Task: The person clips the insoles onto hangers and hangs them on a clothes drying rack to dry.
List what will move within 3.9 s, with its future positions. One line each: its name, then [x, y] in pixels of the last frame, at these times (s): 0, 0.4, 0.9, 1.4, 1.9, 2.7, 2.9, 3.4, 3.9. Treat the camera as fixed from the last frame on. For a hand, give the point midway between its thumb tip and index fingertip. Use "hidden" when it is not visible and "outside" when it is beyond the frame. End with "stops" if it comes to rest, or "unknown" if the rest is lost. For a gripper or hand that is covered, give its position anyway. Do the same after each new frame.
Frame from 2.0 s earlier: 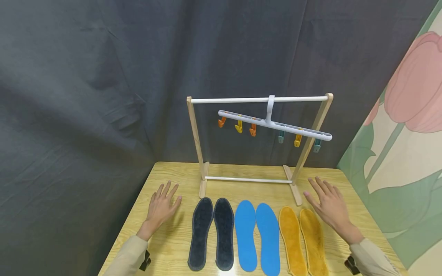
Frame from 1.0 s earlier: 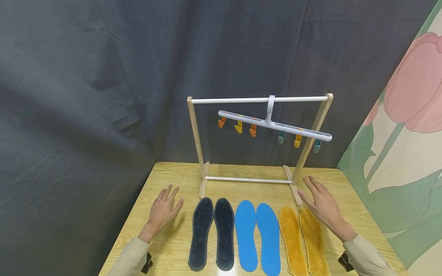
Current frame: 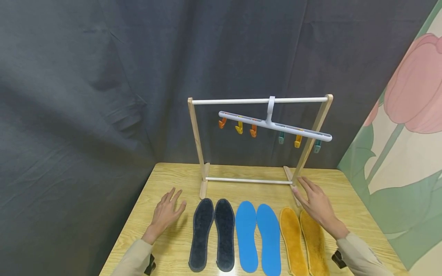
left hand: [188, 197] [189, 197] [190, 199] [191, 200] [191, 201] [192, 203] [193, 204] [194, 206] [195, 207]
right hand: [301, 185] [298, 184] [294, 184] [288, 182] [285, 180] [276, 174] [273, 172] [266, 169] [258, 165]

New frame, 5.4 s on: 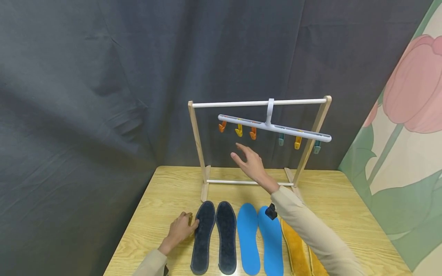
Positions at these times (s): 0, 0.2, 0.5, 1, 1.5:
right hand: [240, 150] [238, 148] [236, 145] [234, 140] [231, 134]

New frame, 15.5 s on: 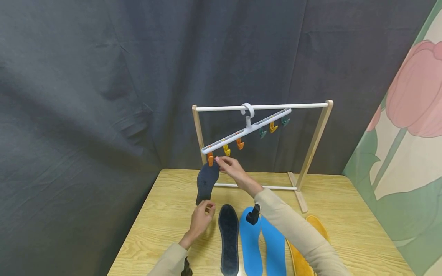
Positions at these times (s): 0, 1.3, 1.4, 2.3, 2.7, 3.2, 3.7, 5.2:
left hand: [220, 207] [228, 218] [228, 220] [229, 221] [229, 221] [229, 219] [229, 219] [230, 215]
right hand: [221, 159] [227, 157] [227, 158] [225, 158] [226, 157] [226, 156] [228, 153] [229, 151]

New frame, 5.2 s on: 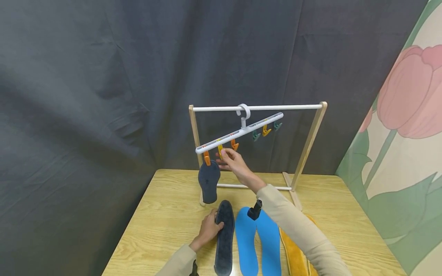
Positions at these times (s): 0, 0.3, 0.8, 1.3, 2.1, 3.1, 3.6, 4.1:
dark navy plush insole: [224, 238] [224, 237] [224, 236] [223, 235] [223, 233] [223, 231] [224, 231] [225, 227]
left hand: [226, 215] [225, 213] [226, 211] [226, 210] [227, 208] [228, 206] stops

